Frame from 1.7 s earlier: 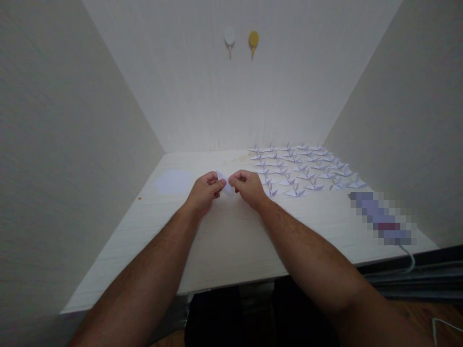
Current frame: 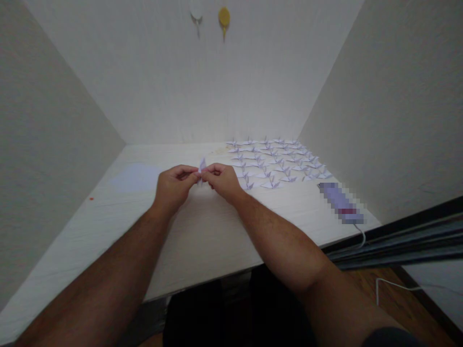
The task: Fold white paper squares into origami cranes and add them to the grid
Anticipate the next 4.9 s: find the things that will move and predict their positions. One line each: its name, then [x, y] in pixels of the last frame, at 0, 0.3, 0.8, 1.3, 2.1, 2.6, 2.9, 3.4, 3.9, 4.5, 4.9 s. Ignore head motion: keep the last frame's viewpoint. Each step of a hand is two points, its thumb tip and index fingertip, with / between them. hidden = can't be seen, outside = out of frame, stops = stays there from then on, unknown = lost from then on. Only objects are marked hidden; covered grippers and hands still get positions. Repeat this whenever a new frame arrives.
right hand: [199, 174]/[203, 175] [201, 171]/[205, 172] [200, 173]/[205, 176] [200, 174]/[205, 177] [202, 173]/[209, 178] [204, 170]/[209, 178] [206, 167]/[211, 174] [205, 169]/[211, 174] [205, 167]/[209, 173] [204, 170]/[207, 173] [203, 171]/[205, 173]

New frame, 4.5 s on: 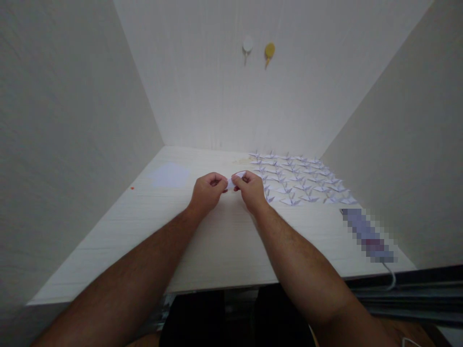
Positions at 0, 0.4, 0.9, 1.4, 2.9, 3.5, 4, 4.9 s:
partly folded white paper crane: [232, 181] [233, 180] [233, 180] [234, 181] [231, 180] [227, 181] [224, 181] [223, 183]

